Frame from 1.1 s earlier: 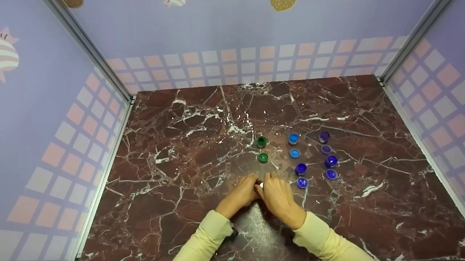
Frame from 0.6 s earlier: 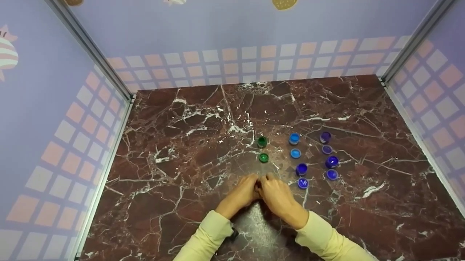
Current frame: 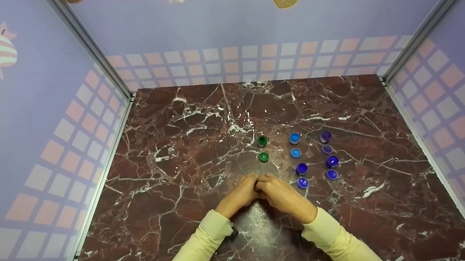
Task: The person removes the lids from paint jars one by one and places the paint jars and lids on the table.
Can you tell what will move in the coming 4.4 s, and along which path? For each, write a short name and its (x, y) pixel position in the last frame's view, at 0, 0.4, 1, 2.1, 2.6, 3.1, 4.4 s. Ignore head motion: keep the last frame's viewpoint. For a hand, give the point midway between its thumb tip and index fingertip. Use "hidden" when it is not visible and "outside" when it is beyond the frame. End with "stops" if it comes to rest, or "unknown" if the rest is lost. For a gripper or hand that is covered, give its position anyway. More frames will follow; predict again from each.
right hand: (259, 190) (261, 190) (258, 185) (260, 183) (258, 186) (258, 189) (263, 180)

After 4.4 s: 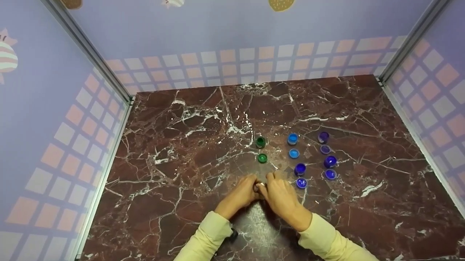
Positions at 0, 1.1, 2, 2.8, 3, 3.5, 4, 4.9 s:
orange paint jar: (257, 186) (257, 187) (260, 188) (263, 189) (263, 185) (265, 176) (264, 171) (264, 170)
orange paint jar lid: (260, 184) hidden (267, 186) (277, 183) (281, 179) (279, 182) (279, 186) (269, 189)
left hand: (259, 188) (259, 188) (260, 188) (261, 186) (262, 183) (264, 175) (263, 168) (262, 168)
right hand: (261, 180) (258, 185) (265, 183) (270, 180) (275, 176) (274, 178) (272, 183) (264, 186)

